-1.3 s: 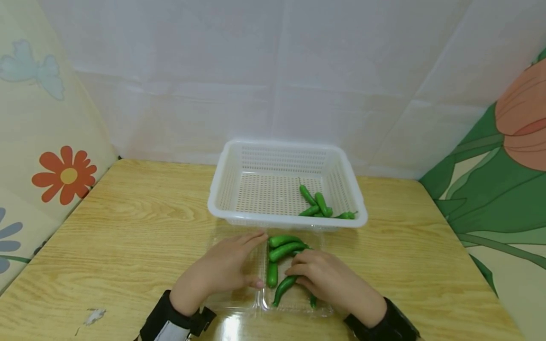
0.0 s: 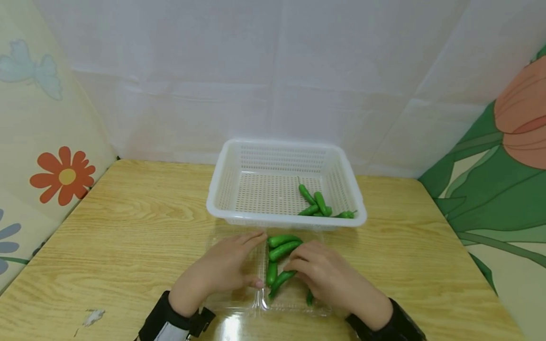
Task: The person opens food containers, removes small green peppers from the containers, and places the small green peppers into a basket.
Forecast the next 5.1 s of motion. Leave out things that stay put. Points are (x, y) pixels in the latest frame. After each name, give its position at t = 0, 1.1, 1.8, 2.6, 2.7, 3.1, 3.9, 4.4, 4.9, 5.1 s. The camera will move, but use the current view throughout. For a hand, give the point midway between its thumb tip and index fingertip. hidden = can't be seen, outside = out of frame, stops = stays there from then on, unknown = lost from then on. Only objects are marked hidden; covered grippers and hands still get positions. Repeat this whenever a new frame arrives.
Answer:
small green pepper: (287, 276) (305, 225) (323, 212) (330, 211) stops
right hand: (302, 273) (328, 230) (343, 215) (348, 214) (349, 214) (348, 214) (335, 220) (319, 240) (307, 253) (306, 254)

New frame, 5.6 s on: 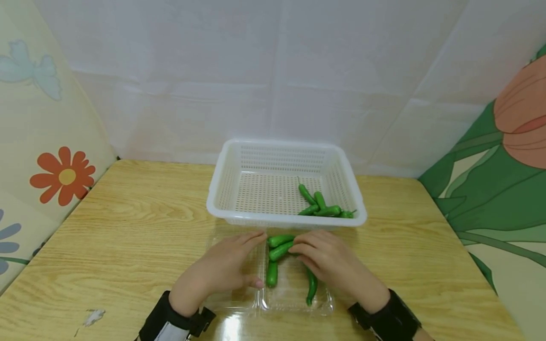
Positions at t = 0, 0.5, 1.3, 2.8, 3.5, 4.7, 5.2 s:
small green pepper: (285, 248) (285, 249) (286, 249) (287, 254) (288, 251) (293, 236) (307, 221)
right hand: (306, 255) (303, 256) (303, 250) (302, 253) (304, 252) (313, 232) (324, 222)

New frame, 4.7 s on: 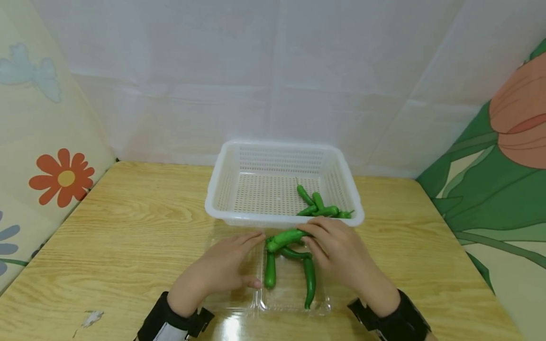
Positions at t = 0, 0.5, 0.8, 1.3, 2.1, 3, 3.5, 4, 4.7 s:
small green pepper: (291, 236) (304, 220) (311, 216) (320, 211) (322, 211) (319, 214) hidden hidden hidden
right hand: (311, 232) (322, 221) (329, 219) (337, 215) (339, 215) (335, 218) (327, 224) (316, 232) (302, 248)

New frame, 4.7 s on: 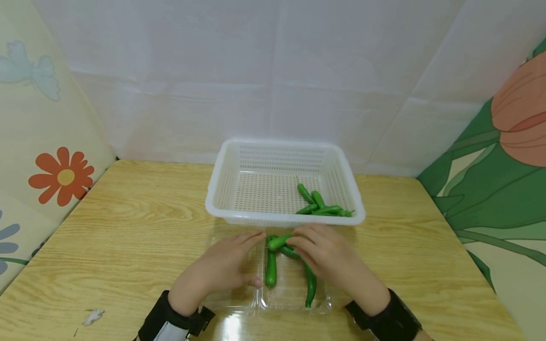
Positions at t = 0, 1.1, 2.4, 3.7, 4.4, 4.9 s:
small green pepper: (282, 241) (278, 244) (281, 248) (281, 244) (289, 238) (294, 231)
right hand: (303, 247) (295, 246) (292, 247) (291, 243) (299, 238) (301, 230)

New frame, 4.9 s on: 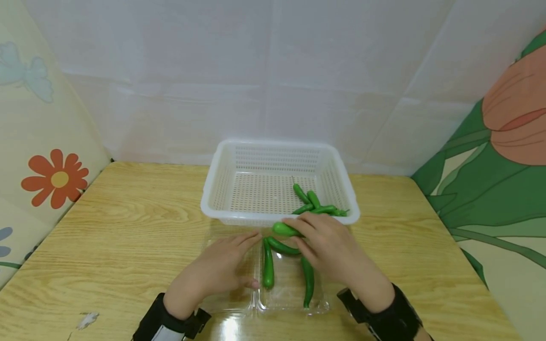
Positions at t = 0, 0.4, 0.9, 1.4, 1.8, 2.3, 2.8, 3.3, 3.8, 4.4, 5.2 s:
small green pepper: (289, 230) (293, 224) (299, 215) (305, 210) (310, 208) (311, 208) (309, 209) (301, 211) stops
right hand: (296, 230) (301, 223) (312, 216) (317, 212) (321, 210) (323, 210) (322, 211) (324, 209) (317, 211) (302, 232) (297, 246)

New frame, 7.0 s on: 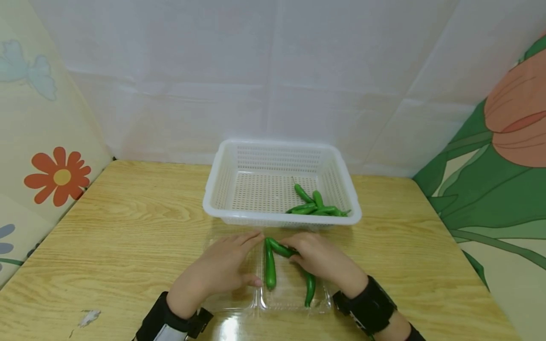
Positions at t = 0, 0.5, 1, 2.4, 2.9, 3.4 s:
small green pepper: (285, 251) (285, 250) (284, 248) (286, 245) (289, 240) (288, 234)
right hand: (295, 254) (295, 250) (296, 248) (301, 247) (306, 243) (307, 237)

